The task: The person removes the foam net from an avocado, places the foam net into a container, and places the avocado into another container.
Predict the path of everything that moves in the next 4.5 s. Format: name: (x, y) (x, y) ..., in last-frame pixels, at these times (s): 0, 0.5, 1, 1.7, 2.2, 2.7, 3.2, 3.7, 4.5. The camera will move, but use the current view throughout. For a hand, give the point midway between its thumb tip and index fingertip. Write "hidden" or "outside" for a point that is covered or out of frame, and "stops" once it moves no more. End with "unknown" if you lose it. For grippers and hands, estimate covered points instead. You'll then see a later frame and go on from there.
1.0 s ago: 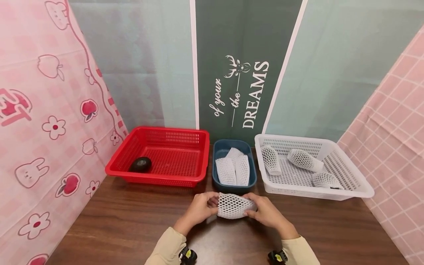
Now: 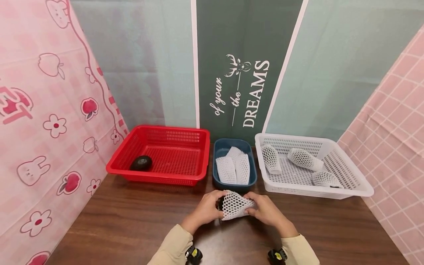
dark green avocado: (230, 204) (230, 203) (227, 203) (226, 203) (225, 203) (225, 203) (222, 204) (214, 203) (209, 202)
white foam net: (236, 205) (236, 205) (238, 204) (238, 205) (237, 205) (236, 206) (238, 206) (244, 204) (243, 203)
left hand: (230, 206) (228, 205) (227, 205) (227, 206) (228, 207) (228, 207) (225, 208) (216, 205) (211, 205)
right hand: (249, 208) (250, 209) (252, 207) (253, 208) (249, 205) (248, 206) (252, 206) (259, 206) (256, 205)

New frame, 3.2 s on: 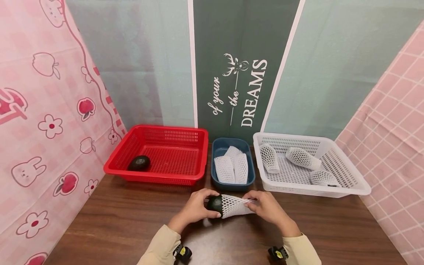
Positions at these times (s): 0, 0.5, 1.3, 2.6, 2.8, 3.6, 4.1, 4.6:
dark green avocado: (220, 204) (212, 203) (206, 202) (186, 199) (183, 197) (177, 195) (175, 188) (176, 178)
white foam net: (237, 206) (242, 204) (240, 204) (233, 165) (230, 161) (230, 162) (231, 159) (231, 159)
left hand: (223, 208) (214, 205) (209, 205) (186, 201) (183, 200) (177, 198) (175, 191) (174, 180)
right hand: (250, 206) (257, 205) (254, 204) (247, 165) (242, 163) (238, 168) (234, 170) (230, 176)

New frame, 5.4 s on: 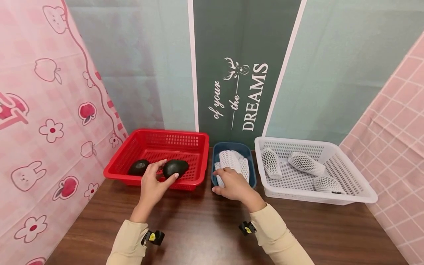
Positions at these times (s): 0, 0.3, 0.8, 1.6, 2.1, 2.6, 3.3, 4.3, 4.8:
dark green avocado: (176, 169) (165, 169) (169, 163) stops
white foam net: (327, 185) (327, 185) (327, 185) (327, 185) (327, 185) (327, 185) hidden (320, 182) (319, 183)
left hand: (174, 170) (174, 171) (181, 177) (211, 186) (222, 189) (234, 196) (245, 201) (251, 214) (247, 216)
right hand: (217, 184) (216, 186) (219, 186) (254, 177) (275, 178) (291, 178) (312, 181) (328, 181) (326, 185)

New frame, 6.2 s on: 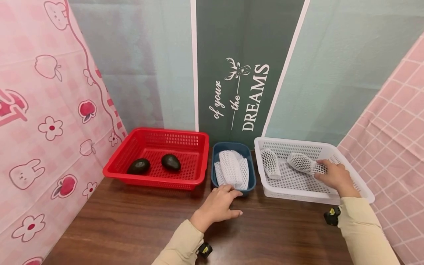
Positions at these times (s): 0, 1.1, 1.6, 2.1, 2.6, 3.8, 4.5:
dark green avocado: (325, 169) (308, 169) (300, 172) (288, 174) (272, 178) (238, 196) (229, 204)
white foam net: (321, 169) (307, 169) (299, 172) (287, 174) (272, 178) (237, 196) (228, 204)
left hand: (246, 206) (225, 205) (219, 205) (211, 205) (202, 206) (185, 206) (178, 206)
right hand: (324, 170) (312, 172) (304, 174) (294, 177) (278, 183) (241, 202) (232, 211)

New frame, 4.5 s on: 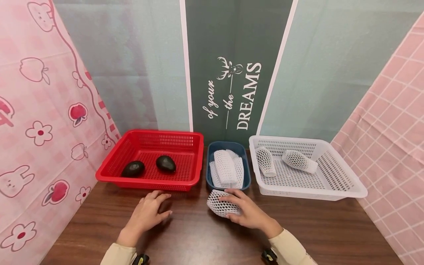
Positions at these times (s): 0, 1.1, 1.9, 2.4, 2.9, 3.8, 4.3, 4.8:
dark green avocado: (224, 204) (224, 208) (223, 215) (223, 214) (224, 212) (223, 212) (220, 213) (217, 211)
white foam net: (223, 204) (225, 208) (225, 217) (225, 214) (226, 212) (229, 212) (228, 214) (232, 212)
left hand: (173, 207) (179, 207) (207, 208) (211, 213) (215, 214) (221, 214) (218, 216) (218, 215)
right hand: (228, 211) (233, 210) (238, 216) (239, 213) (241, 213) (241, 213) (245, 213) (249, 212)

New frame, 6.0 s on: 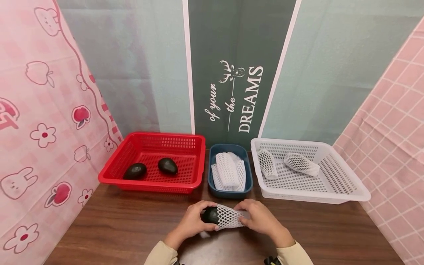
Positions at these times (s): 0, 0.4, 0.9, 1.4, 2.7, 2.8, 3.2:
dark green avocado: (215, 216) (215, 216) (209, 215) (198, 212) (173, 208) (171, 208) (168, 209)
white foam net: (231, 217) (231, 217) (237, 215) (245, 214) (239, 168) (240, 164) (242, 163)
left hand: (222, 219) (222, 220) (213, 219) (201, 216) (175, 211) (173, 211) (170, 212)
right hand: (242, 217) (241, 217) (250, 215) (258, 214) (253, 167) (253, 165) (252, 162)

